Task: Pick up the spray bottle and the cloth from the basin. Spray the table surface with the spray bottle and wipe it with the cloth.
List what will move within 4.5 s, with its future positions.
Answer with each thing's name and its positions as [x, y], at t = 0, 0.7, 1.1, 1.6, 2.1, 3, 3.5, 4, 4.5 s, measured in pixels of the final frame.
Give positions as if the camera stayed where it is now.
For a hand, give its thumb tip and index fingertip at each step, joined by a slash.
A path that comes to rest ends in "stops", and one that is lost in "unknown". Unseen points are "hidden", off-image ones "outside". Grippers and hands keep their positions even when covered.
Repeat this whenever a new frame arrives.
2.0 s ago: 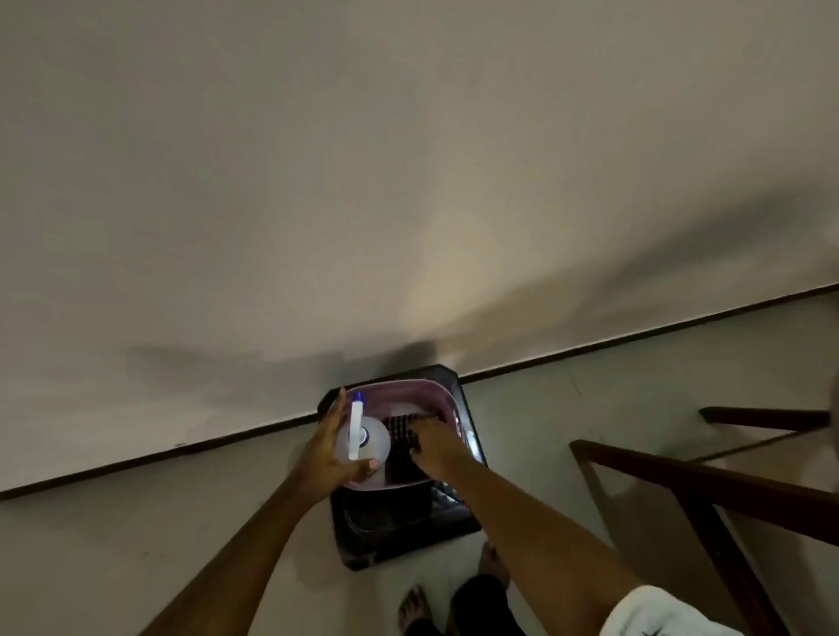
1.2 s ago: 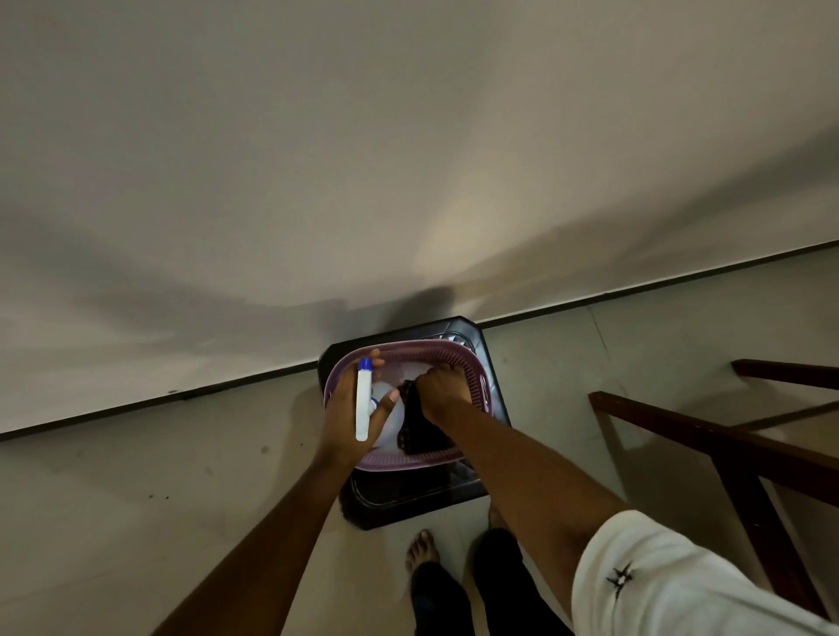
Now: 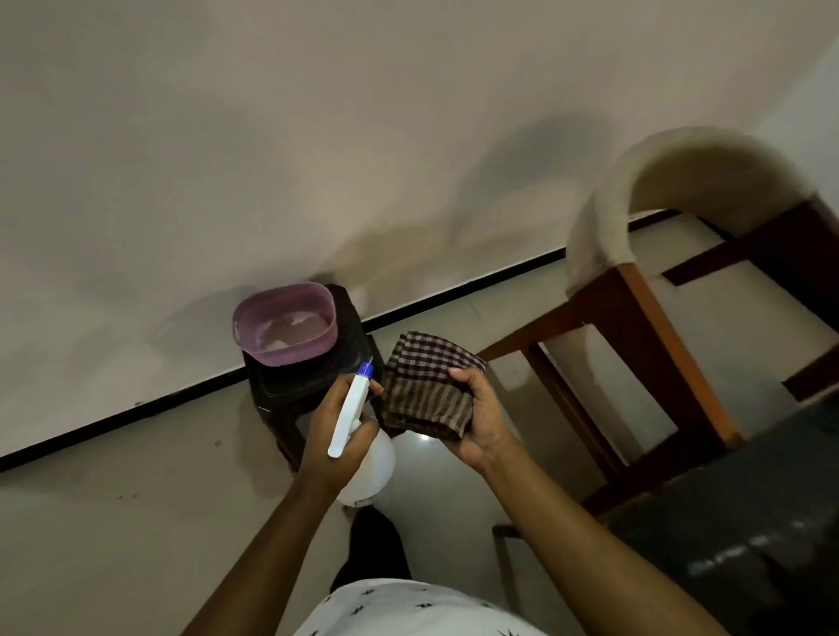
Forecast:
white spray bottle with blue nozzle: [359, 446] outside outside outside outside outside outside outside outside
folded checkered cloth: [430, 384] outside outside outside outside [690, 615] [704, 590] [735, 503] [734, 506]
left hand: [378, 421]/[379, 389] outside/[620, 630] outside outside outside [611, 632]/[623, 594] [626, 619]/[624, 577] [643, 603]/[647, 566] [638, 608]/[637, 569]
right hand: [447, 373]/[424, 368] outside/[826, 630] outside outside outside outside/[632, 588] [671, 614]/[658, 551] [690, 506]/[694, 459] [688, 507]/[692, 461]

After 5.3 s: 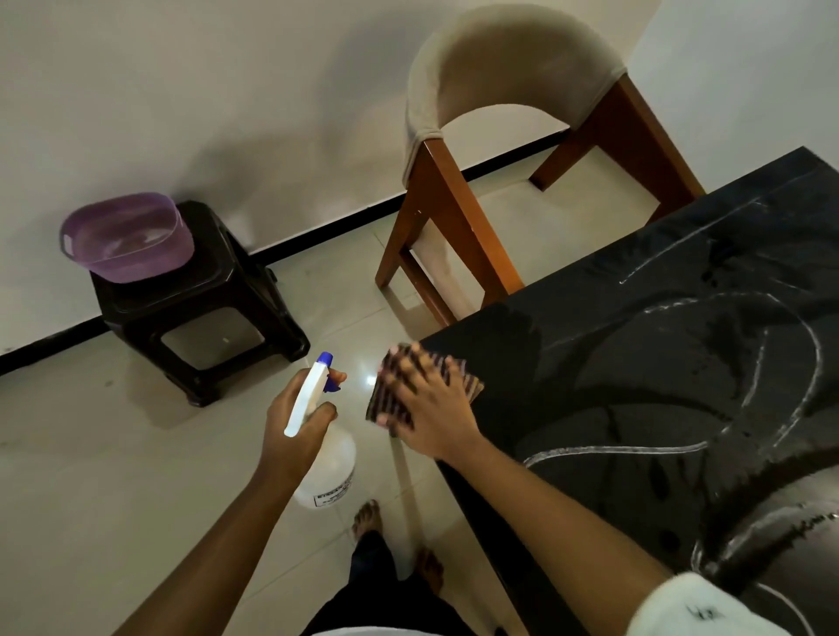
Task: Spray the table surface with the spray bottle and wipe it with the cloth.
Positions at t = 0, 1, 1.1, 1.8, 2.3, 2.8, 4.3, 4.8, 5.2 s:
white spray bottle with blue nozzle: [321, 442] [347, 434] [353, 441] [382, 501] [392, 508] [416, 515] [459, 579] [479, 620] outside
folded checkered cloth: [422, 387] [521, 362] [517, 382] [525, 453] [552, 389] [567, 470] [598, 481] outside [609, 536]
left hand: [331, 408]/[341, 378] [369, 401]/[372, 374] [375, 408]/[378, 380] [397, 463]/[386, 422] [405, 471]/[393, 432] [430, 479]/[412, 438] [471, 540]/[470, 497] [489, 577]/[492, 532] [494, 590]/[502, 549]
right hand: [382, 412]/[386, 366] [492, 360]/[501, 323] [479, 391]/[494, 347] [483, 476]/[496, 416] [514, 397]/[530, 353] [524, 494]/[530, 436] [557, 498]/[564, 439] outside/[564, 607] [562, 549]/[579, 491]

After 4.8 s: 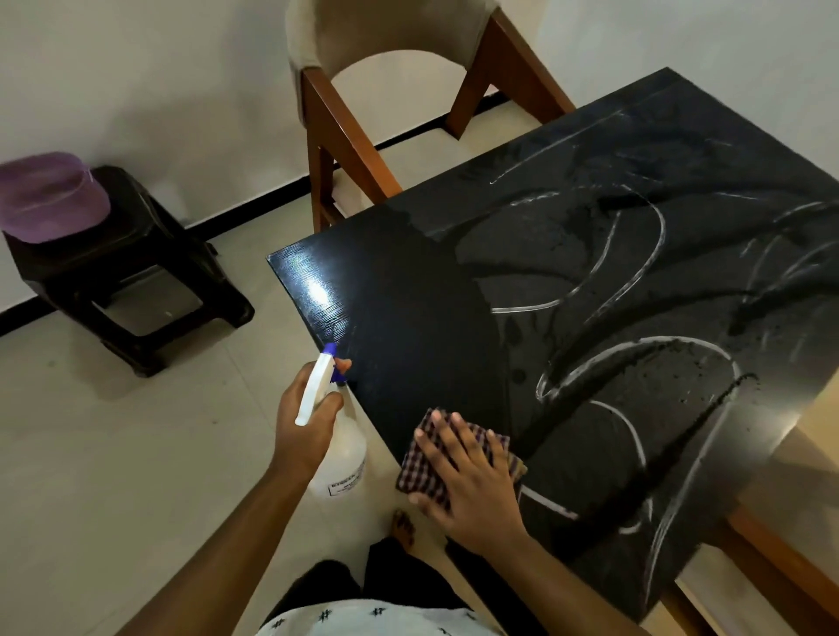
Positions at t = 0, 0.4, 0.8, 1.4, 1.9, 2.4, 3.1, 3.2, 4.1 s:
white spray bottle with blue nozzle: [330, 430] [332, 438] [336, 466] [342, 598] outside outside outside outside outside
folded checkered cloth: [458, 462] [463, 374] [464, 419] [462, 538] [685, 600] [718, 613] [506, 487] [511, 538] [505, 568]
left hand: [339, 397]/[343, 363] [342, 404]/[346, 369] [349, 428]/[354, 397] [367, 544]/[367, 508] outside/[460, 634] outside outside/[437, 622] outside/[438, 621] outside/[436, 603]
right hand: [414, 493]/[423, 433] [420, 387]/[439, 343] [422, 441]/[430, 390] [425, 548]/[426, 500] [759, 614]/[688, 544] [710, 604]/[710, 569] [471, 518]/[461, 465] [484, 589]/[459, 534] [495, 622]/[454, 575]

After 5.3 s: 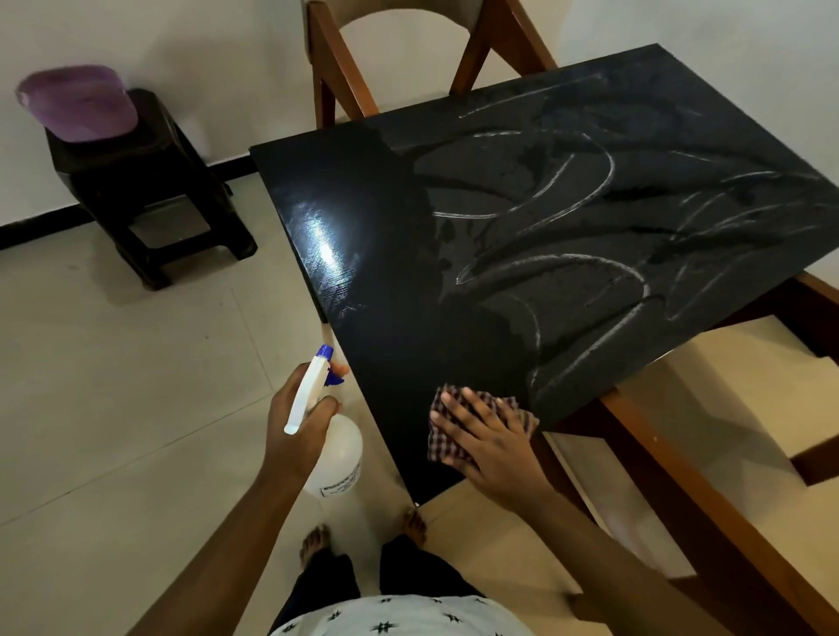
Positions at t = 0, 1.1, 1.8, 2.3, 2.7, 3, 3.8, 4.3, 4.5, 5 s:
white spray bottle with blue nozzle: [326, 433] [317, 381] [260, 290] [224, 244] [269, 172] [290, 157] [296, 98] [295, 91] [302, 92] [327, 82]
folded checkered cloth: [478, 425] [449, 286] [442, 272] [423, 283] [423, 266] [421, 226] [406, 124] [397, 119] [416, 121] [434, 109]
left hand: [337, 395]/[325, 368] [331, 341]/[326, 318] [281, 257]/[291, 239] [244, 203]/[257, 187] [319, 132]/[326, 130] [338, 121]/[335, 118] [308, 63]/[309, 67] [308, 60]/[306, 50] [322, 62]/[325, 57] [347, 66]/[342, 45]
right hand: [449, 454]/[438, 412] [415, 297]/[417, 268] [410, 279]/[416, 248] [390, 291]/[397, 260] [388, 273]/[395, 253] [403, 205]/[414, 205] [377, 119]/[385, 108] [366, 119]/[371, 114] [384, 123]/[392, 110] [404, 109]/[413, 100]

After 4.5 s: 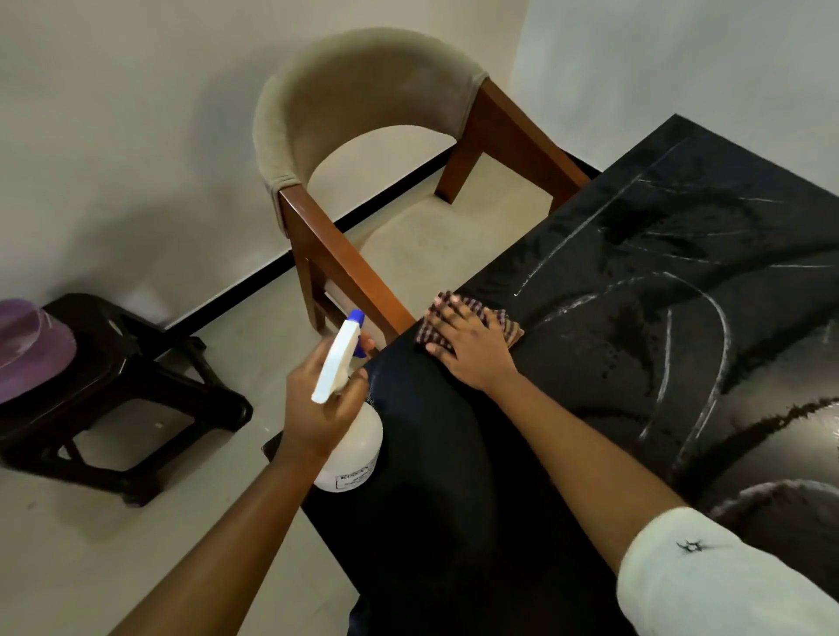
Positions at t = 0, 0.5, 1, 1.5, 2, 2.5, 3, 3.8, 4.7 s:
white spray bottle with blue nozzle: [345, 413] [380, 391] [386, 383] [389, 387] [384, 388] [384, 387] [405, 443] outside outside
folded checkered cloth: [468, 327] [484, 299] [482, 402] [501, 413] [522, 356] [545, 422] [556, 484] outside outside
left hand: [366, 365]/[356, 333] [403, 357]/[383, 321] [404, 354]/[398, 328] [399, 355]/[381, 321] [400, 356]/[371, 325] [395, 361]/[363, 328] [422, 401]/[417, 360] outside outside
right hand: [429, 343]/[429, 312] [448, 312]/[447, 286] [448, 430]/[436, 391] [465, 440]/[457, 399] [484, 361]/[486, 329] [504, 433]/[505, 394] [518, 490]/[508, 452] outside/[799, 623] outside

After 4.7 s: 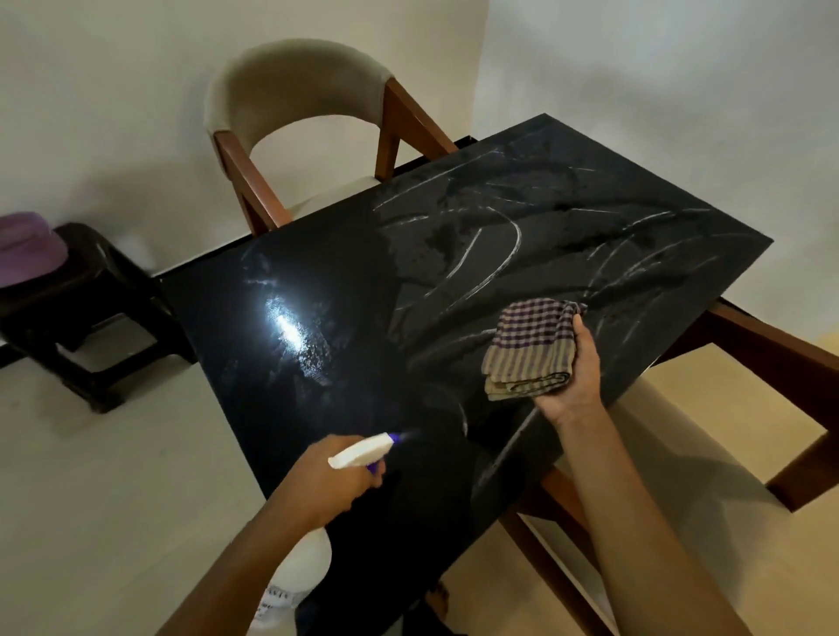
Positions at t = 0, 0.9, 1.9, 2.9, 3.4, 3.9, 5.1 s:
white spray bottle with blue nozzle: [312, 527] [262, 426] [271, 345] [275, 342] [302, 352] [314, 358] [325, 367]
folded checkered cloth: [531, 348] [385, 351] [386, 376] [435, 311] [457, 396] [472, 408] [485, 392]
left hand: [372, 480]/[381, 476] [260, 389]/[268, 363] [280, 320]/[275, 296] [277, 316]/[273, 298] [311, 326]/[309, 294] [319, 331]/[315, 301] [327, 329]/[317, 309]
right hand: [567, 321]/[531, 317] [354, 368]/[349, 344] [362, 410]/[349, 376] [408, 323]/[407, 300] [428, 425]/[419, 391] [440, 434]/[437, 395] [454, 406]/[453, 371]

